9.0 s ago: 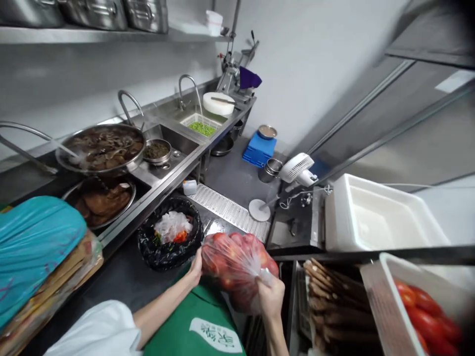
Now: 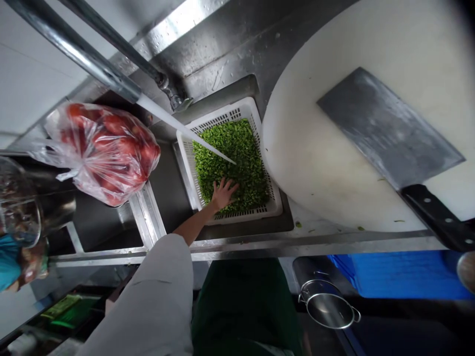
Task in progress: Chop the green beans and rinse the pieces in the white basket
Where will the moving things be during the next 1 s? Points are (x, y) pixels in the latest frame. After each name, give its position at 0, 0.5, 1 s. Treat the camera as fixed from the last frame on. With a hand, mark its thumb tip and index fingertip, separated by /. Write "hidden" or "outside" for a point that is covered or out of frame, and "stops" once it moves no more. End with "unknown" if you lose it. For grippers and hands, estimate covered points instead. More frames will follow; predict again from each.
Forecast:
left hand: (234, 199)/(238, 185) (233, 172)/(234, 160) unknown

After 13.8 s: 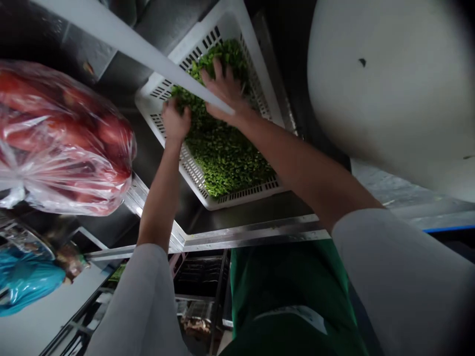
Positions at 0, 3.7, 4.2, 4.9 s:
chopped green beans: (221, 129) (220, 119) stops
right hand: (211, 107)/(204, 85) (250, 149)/(259, 146) (219, 134)/(222, 135) (223, 161)/(218, 134)

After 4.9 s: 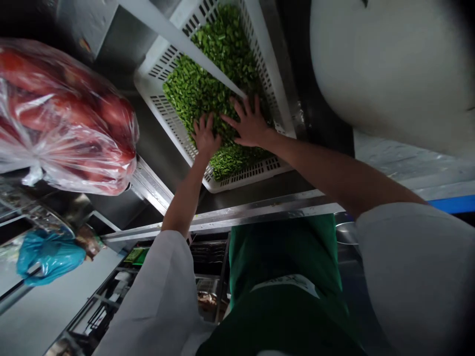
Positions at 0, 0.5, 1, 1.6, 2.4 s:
left hand: (220, 137)/(212, 114) (215, 136)/(211, 112) (220, 141)/(215, 130) (222, 135)/(217, 121) (207, 101)/(214, 106)
right hand: (225, 144)/(219, 116) (228, 121)/(229, 119) (224, 133)/(229, 117) (225, 141)/(222, 123) (216, 108)/(222, 102)

